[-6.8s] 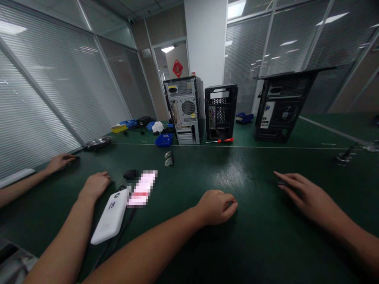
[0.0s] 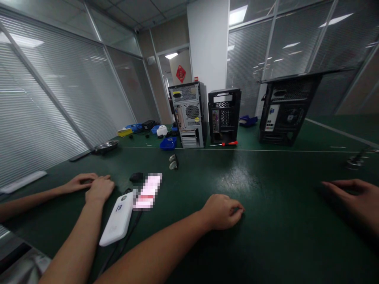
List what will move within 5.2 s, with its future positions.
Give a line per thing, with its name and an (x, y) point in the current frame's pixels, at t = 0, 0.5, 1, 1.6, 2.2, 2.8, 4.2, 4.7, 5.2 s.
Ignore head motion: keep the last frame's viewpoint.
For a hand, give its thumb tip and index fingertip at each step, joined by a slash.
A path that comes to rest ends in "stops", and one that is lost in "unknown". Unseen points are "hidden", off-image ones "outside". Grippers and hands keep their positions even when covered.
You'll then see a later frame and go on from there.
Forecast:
small dark metal part: hidden hidden hidden (243, 206) (269, 200) hidden hidden hidden hidden
left hand: (242, 214)/(244, 212) (242, 213)/(244, 211) (242, 213)/(244, 211) (245, 214)/(238, 213) (238, 209)/(239, 206) (249, 225)/(243, 222) (245, 219)/(245, 223) stops

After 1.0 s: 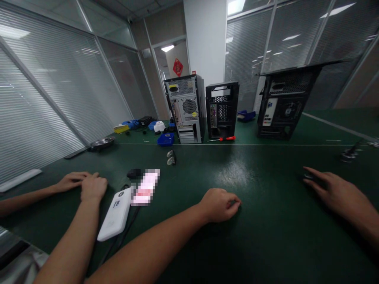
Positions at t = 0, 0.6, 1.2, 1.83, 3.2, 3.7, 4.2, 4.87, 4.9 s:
small dark metal part: hidden (239, 199) (264, 193) hidden hidden hidden hidden (323, 183) (323, 183)
left hand: (238, 207)/(240, 205) (241, 207)/(234, 206) (234, 203)/(235, 199) (245, 217)/(239, 215) (241, 212)/(241, 216) stops

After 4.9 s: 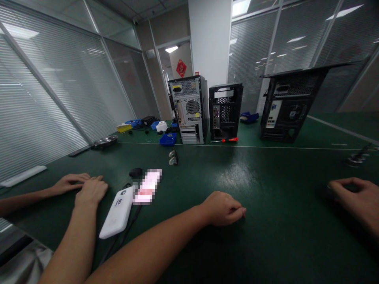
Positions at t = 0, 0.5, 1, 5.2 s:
left hand: (245, 214)/(242, 217) (244, 213)/(242, 217) (246, 215)/(242, 213) (227, 190)/(230, 179)
right hand: (329, 183)/(336, 186) (314, 186)/(315, 181) unknown

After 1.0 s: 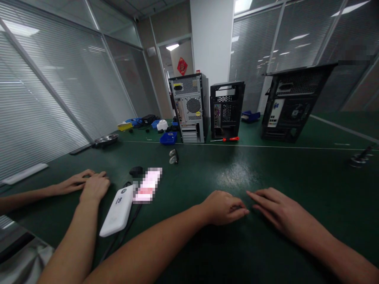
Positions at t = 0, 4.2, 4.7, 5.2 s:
left hand: (247, 215)/(242, 213) (227, 190)/(231, 179) (230, 206)/(230, 208) (233, 205)/(237, 205)

